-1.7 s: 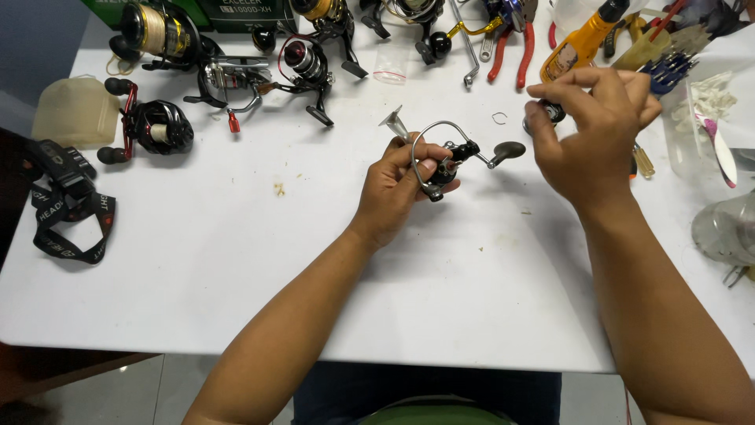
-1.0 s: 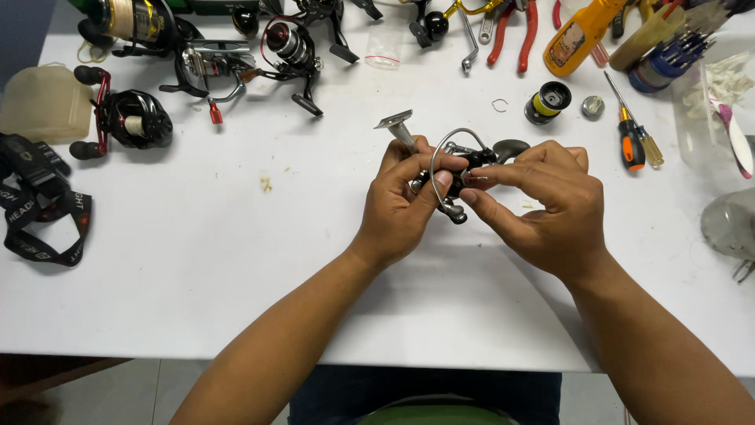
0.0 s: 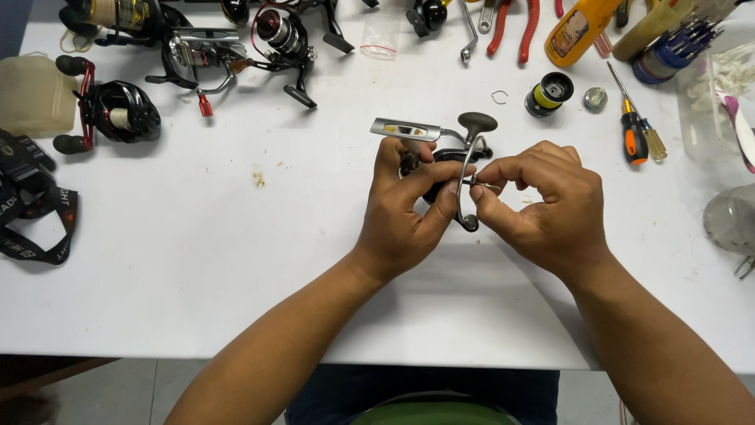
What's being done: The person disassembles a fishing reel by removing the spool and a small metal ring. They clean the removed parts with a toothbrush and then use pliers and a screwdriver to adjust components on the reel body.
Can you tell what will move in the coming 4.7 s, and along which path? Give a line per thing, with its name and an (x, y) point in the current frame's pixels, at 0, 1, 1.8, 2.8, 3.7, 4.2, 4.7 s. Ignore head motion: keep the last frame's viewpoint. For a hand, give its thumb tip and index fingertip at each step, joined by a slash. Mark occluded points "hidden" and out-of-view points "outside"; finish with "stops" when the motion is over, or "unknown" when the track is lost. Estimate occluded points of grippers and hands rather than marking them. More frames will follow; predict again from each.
black spinning reel body with silver foot: (446, 174) (444, 172) (444, 173) (449, 176) (447, 173) (432, 159) (430, 158)
left hand: (454, 182)/(467, 163) (450, 184)/(469, 165) (448, 185)/(466, 168) (454, 184)/(467, 167) (462, 197)/(476, 176) (436, 173)/(456, 158) (428, 173)/(446, 155)
right hand: (478, 186)/(485, 189) (481, 185)/(483, 180) (475, 191)/(479, 185) (481, 194)/(483, 179) (486, 201)/(488, 195) (482, 156)/(490, 152) outside

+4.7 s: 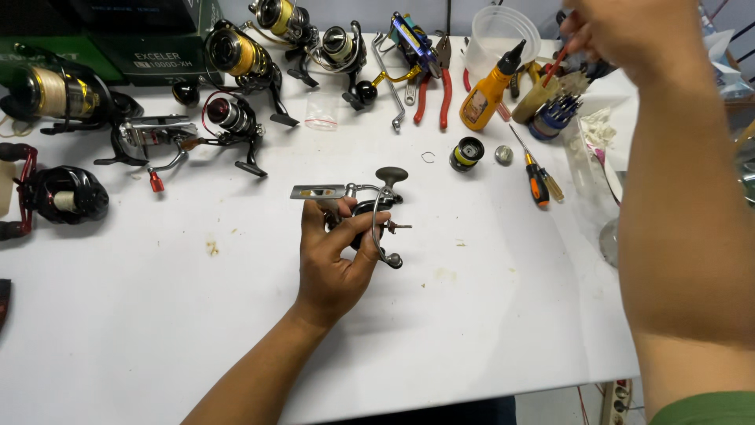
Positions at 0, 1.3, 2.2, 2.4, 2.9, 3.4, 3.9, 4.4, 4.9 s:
black spinning reel body with silver foot: (368, 216) (358, 208) (401, 207) (440, 177) (570, 118) (549, 112) (542, 115) (537, 112) (535, 113)
clear round plastic tub: (500, 42) outside (485, 25) stops
blue-gray corded rotary tool: hidden hidden (585, 46) (580, 36) (580, 28) (579, 25) (600, 9) outside outside
left hand: (368, 229)/(381, 213) (363, 223)/(373, 206) (404, 219)/(413, 207) (447, 190)/(459, 178) (569, 136)/(590, 122) (553, 126)/(568, 111) (545, 128)/(559, 114) (543, 123)/(556, 108) (539, 123)/(552, 110)
right hand: (566, 4)/(563, 28) (505, 18)/(499, 2) (594, 27)/(595, 25) (582, 38)/(585, 36) (561, 41)/(597, 31) (565, 43)/(583, 37) (589, 25)/(603, 14) (590, 26)/(603, 9) (568, 14)/(582, 1)

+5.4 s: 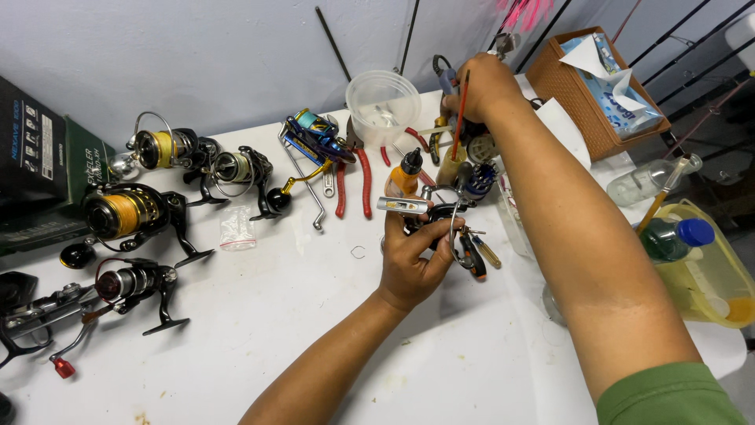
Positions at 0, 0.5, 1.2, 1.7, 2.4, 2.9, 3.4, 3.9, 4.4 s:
black spinning reel body with silver foot: (441, 223) (440, 221) (438, 218) (427, 203) (421, 203) (418, 211) (417, 214) (374, 243) (286, 339)
black needle-nose pliers: hidden hidden hidden (555, 23) (457, 104) (477, 133) (470, 143) (467, 159) (367, 325)
blue-gray corded rotary tool: (451, 83) (450, 107) stops
left hand: (446, 234)/(456, 220) (447, 231)/(455, 218) (444, 229)/(455, 214) (440, 212)/(448, 197) (425, 192)/(430, 178) (412, 215)/(420, 201) (412, 217)/(420, 203) (360, 248)/(372, 232) (270, 345)/(285, 325)
right hand: (446, 103)/(466, 96) (539, 35)/(540, 50) (521, 88)/(534, 86) (546, 35)/(553, 12) (458, 107)/(456, 81) (483, 95)/(489, 92) (481, 88)/(471, 80) (515, 110)/(505, 106) (371, 352)/(342, 311)

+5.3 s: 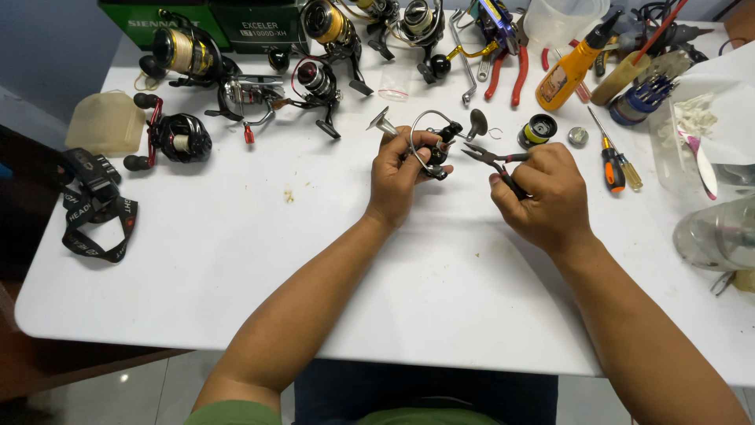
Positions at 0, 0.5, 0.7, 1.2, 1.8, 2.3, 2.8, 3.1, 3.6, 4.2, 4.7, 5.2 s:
black needle-nose pliers: (500, 165) (491, 165) (491, 165) (489, 166) (487, 165) (484, 166) (483, 167) (483, 169) (501, 161) (491, 170) (488, 172) (484, 172)
left hand: (426, 148)/(438, 141) (431, 153)/(442, 144) (432, 154)/(441, 142) (435, 154)/(446, 143) (432, 150)/(445, 142) (431, 150)/(446, 142) (432, 150)/(447, 143) (429, 149)/(445, 145) (416, 143)/(431, 136) (433, 155)/(449, 152) stops

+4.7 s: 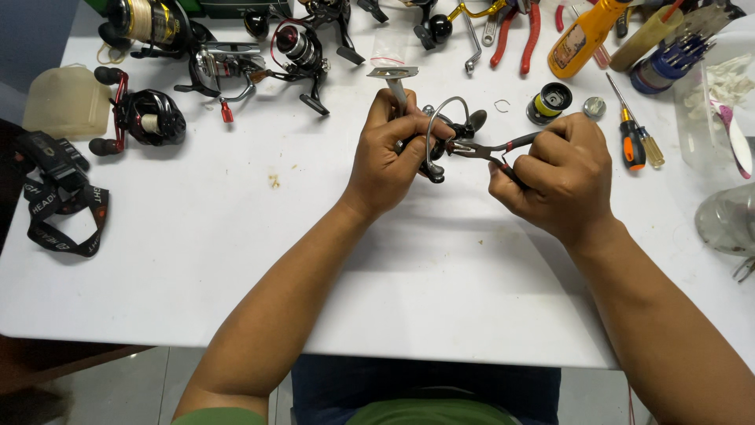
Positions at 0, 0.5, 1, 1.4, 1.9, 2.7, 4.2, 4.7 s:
black spinning reel body with silver foot: (429, 142) (426, 140) (427, 138) (430, 136) (428, 130) (420, 127) (430, 134) (437, 150)
black needle-nose pliers: (497, 155) (490, 155) (491, 153) (495, 149) (502, 142) (607, 199) stops
screwdriver with translucent amber handle: (645, 139) (645, 139) (645, 139) (645, 139) (645, 139) (646, 143) (529, 121) (501, 140)
left hand: (427, 133)/(449, 131) (425, 131)/(446, 128) (429, 132)/(450, 129) (432, 129)/(450, 123) (426, 126)/(443, 120) (413, 121)/(433, 115) (440, 141)/(440, 117) (448, 152)/(460, 134)
right hand: (493, 155)/(534, 181) (493, 160)/(525, 188) (492, 161)/(525, 191) (493, 160)/(522, 190) (498, 155)/(528, 181) (626, 151)/(649, 138) (551, 112)/(542, 114) (539, 137)/(497, 129)

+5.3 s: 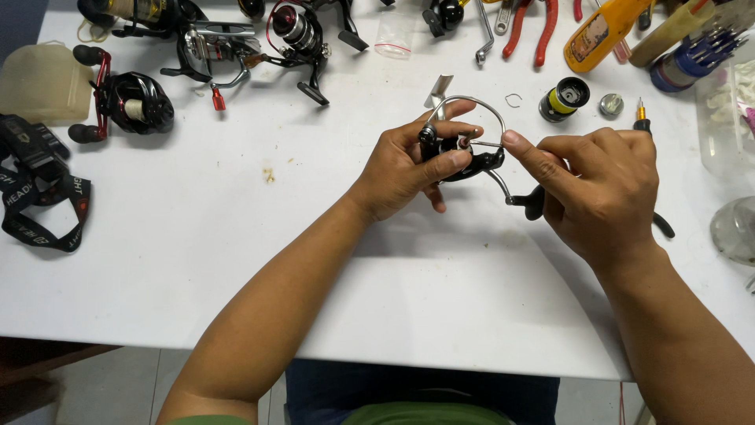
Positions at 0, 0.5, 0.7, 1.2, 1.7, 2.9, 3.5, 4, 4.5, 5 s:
black spinning reel body with silver foot: (454, 153) (455, 154) (457, 151) (448, 132) (448, 133) (448, 129) (458, 145) (464, 152) stops
screwdriver with translucent amber handle: (507, 146) (507, 148) (512, 145) (504, 148) (500, 149) (492, 145) (529, 141) (522, 149) (522, 148) (517, 152)
left hand: (464, 159)/(478, 134) (466, 158)/(479, 133) (470, 160)/(482, 132) (466, 144)/(464, 109) (467, 141)/(464, 107) (469, 133)/(457, 104) (465, 149)/(472, 124) (470, 159)/(482, 132) stops
right hand: (559, 144)/(507, 132) (572, 159)/(510, 140) (571, 154)/(512, 140) (538, 166)/(508, 145) (532, 169)/(500, 144) (503, 167)/(484, 139) (557, 140)/(534, 135) (560, 153)/(523, 145) (559, 154)/(522, 144) (546, 155)/(519, 149)

